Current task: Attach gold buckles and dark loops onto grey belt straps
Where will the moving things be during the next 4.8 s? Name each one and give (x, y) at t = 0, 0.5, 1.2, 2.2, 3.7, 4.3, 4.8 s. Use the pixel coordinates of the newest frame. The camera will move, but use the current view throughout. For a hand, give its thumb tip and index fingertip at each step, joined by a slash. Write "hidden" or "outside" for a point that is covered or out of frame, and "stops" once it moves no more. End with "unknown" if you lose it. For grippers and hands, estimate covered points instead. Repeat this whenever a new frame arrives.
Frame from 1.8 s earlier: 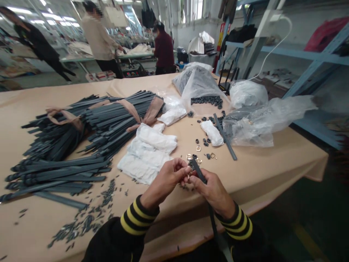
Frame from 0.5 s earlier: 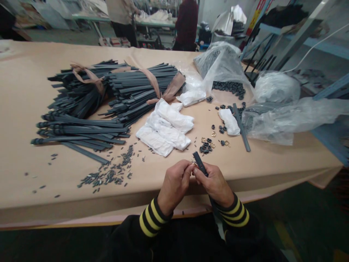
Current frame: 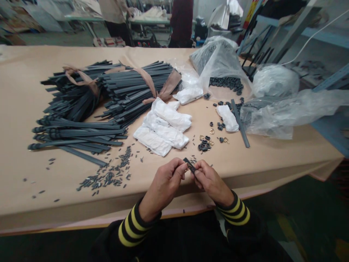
grey belt strap: (193, 169) (197, 176) (194, 178) (189, 173) (186, 173) (187, 179) (185, 194)
gold buckle: (187, 168) (184, 167) (185, 172) (195, 172) hidden (196, 174) (190, 186)
left hand: (187, 165)/(187, 174) (184, 164)/(182, 173) (186, 168)/(182, 176) (192, 177)/(192, 176) (186, 173)/(186, 174) (191, 182)/(196, 176) (190, 189)/(190, 193)
right hand: (195, 170)/(195, 171) (199, 178)/(196, 177) (197, 180)/(195, 179) (193, 177)/(194, 180) (193, 178)/(193, 179) (191, 178)/(200, 175) (188, 195)/(195, 185)

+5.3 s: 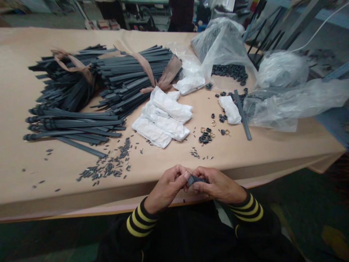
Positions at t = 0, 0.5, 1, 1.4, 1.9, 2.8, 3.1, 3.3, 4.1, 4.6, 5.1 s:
grey belt strap: (196, 180) (196, 177) (211, 171) (208, 157) (209, 152) (206, 155) (206, 154) (207, 153) (214, 158) (214, 159) (199, 172)
gold buckle: (188, 175) (185, 172) (183, 169) (175, 162) (178, 165) (177, 169) (179, 169) (180, 170) hidden hidden (180, 175)
dark belt loop: (223, 132) (223, 132) (223, 132) (220, 131) (193, 159) (195, 164) (194, 164) (194, 164) (189, 172) (185, 173) (191, 174)
left hand: (190, 174)/(188, 180) (188, 171)/(186, 175) (193, 170)/(190, 177) (183, 161)/(180, 168) (186, 163)/(184, 169) (186, 167)/(184, 173) (187, 169)/(185, 174) (188, 169)/(185, 175) (187, 170)/(192, 170) (191, 175)/(193, 166) (190, 176)/(192, 174)
right hand: (192, 189)/(193, 186) (192, 180)/(196, 181) (204, 156)/(205, 157) (220, 132)/(222, 134) (195, 165)/(195, 167) (199, 167)/(198, 170) (199, 166)/(199, 169) (200, 166)/(200, 169) (190, 175)/(189, 172) (191, 174)/(189, 174) (200, 171)/(196, 167)

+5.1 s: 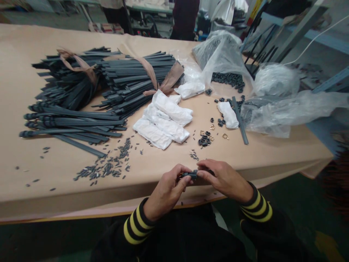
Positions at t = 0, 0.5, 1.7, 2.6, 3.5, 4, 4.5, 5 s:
grey belt strap: (199, 173) (202, 179) (195, 179) (193, 178) (127, 139) (82, 113) hidden hidden
grey belt strap: (240, 121) (240, 121) (240, 121) (240, 121) (240, 121) (243, 125) (184, 176) (195, 195)
right hand: (200, 172)/(196, 169) (191, 184)/(191, 177) (195, 182)/(199, 189) (189, 181)/(194, 189) (232, 130)/(234, 131) (239, 135)/(239, 137) (199, 193)/(201, 196) (188, 184)/(187, 191)

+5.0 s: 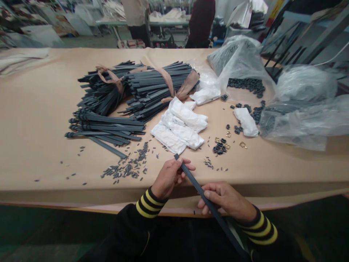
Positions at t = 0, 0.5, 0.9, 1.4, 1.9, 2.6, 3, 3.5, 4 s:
grey belt strap: (212, 206) (210, 201) (200, 190) (187, 172) (205, 192) (206, 189) (195, 168) (208, 170) (243, 180)
left hand: (183, 158)/(189, 162) (180, 157)/(183, 156) (187, 157)/(188, 158) (170, 142)/(171, 144) (182, 152)/(181, 153) (186, 157)/(184, 155) (193, 170)/(195, 172) (204, 172)/(203, 176) (194, 146)/(199, 144)
right hand: (203, 193)/(202, 200) (201, 188)/(201, 194) (190, 174)/(190, 177) (190, 175)/(188, 171) (187, 167)/(184, 171) (189, 166)/(189, 167) (196, 174)/(194, 174) (207, 178)/(206, 178) (227, 159)/(226, 160)

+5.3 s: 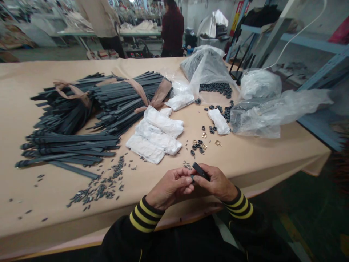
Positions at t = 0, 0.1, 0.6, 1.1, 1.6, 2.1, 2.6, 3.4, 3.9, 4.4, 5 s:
grey belt strap: (204, 175) (204, 175) (207, 198) (194, 169) (190, 184) (189, 178) (192, 174) (236, 173) (229, 182) (220, 187) (200, 179)
dark belt loop: (192, 177) (191, 178) (188, 174) (181, 177) (185, 183) (189, 178) hidden hidden hidden hidden hidden
gold buckle: (218, 143) (218, 143) (218, 143) (218, 143) (218, 143) (218, 143) (218, 143) (221, 142) (214, 162) (203, 179) (195, 177)
left hand: (193, 180)/(193, 176) (193, 181)/(192, 176) (187, 176)/(187, 177) (184, 177)/(184, 176) (185, 181)/(188, 179) (188, 177)/(187, 180) (185, 168)/(185, 177) (220, 143)/(220, 144) (216, 158)/(212, 163) (203, 173)/(202, 184) (195, 173)/(199, 183)
right hand: (195, 179)/(191, 176) (194, 178)/(190, 175) (189, 177)/(191, 181) (193, 173)/(190, 180) (192, 184)/(196, 193) (187, 179)/(189, 182) (194, 177)/(196, 184) (232, 147)/(229, 147) (215, 161)/(215, 169) (206, 179)/(207, 184) (198, 178)/(195, 181)

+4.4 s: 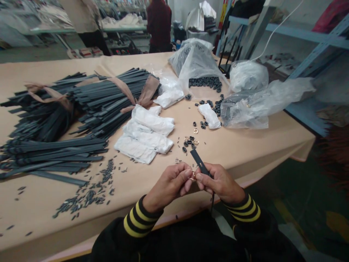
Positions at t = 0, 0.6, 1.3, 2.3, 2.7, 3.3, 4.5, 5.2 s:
grey belt strap: (210, 182) (191, 176) (189, 168) (192, 183) (188, 189) (180, 183) (177, 178) (180, 194)
gold buckle: (193, 176) (185, 175) (178, 173) (183, 182) (182, 186) (184, 186) (185, 180) (185, 186)
left hand: (192, 170)/(193, 181) (185, 171)/(191, 180) (178, 172)/(179, 171) (185, 179)/(183, 178) (181, 182)/(180, 183) (185, 181)/(182, 182) (182, 179)/(181, 181) (183, 188)/(186, 189)
right hand: (196, 175)/(198, 180) (189, 175)/(187, 178) (189, 172)/(187, 170) (185, 186)/(187, 187) (188, 190)/(184, 192) (183, 188)/(185, 190) (183, 184)/(187, 182) (182, 190)/(190, 179)

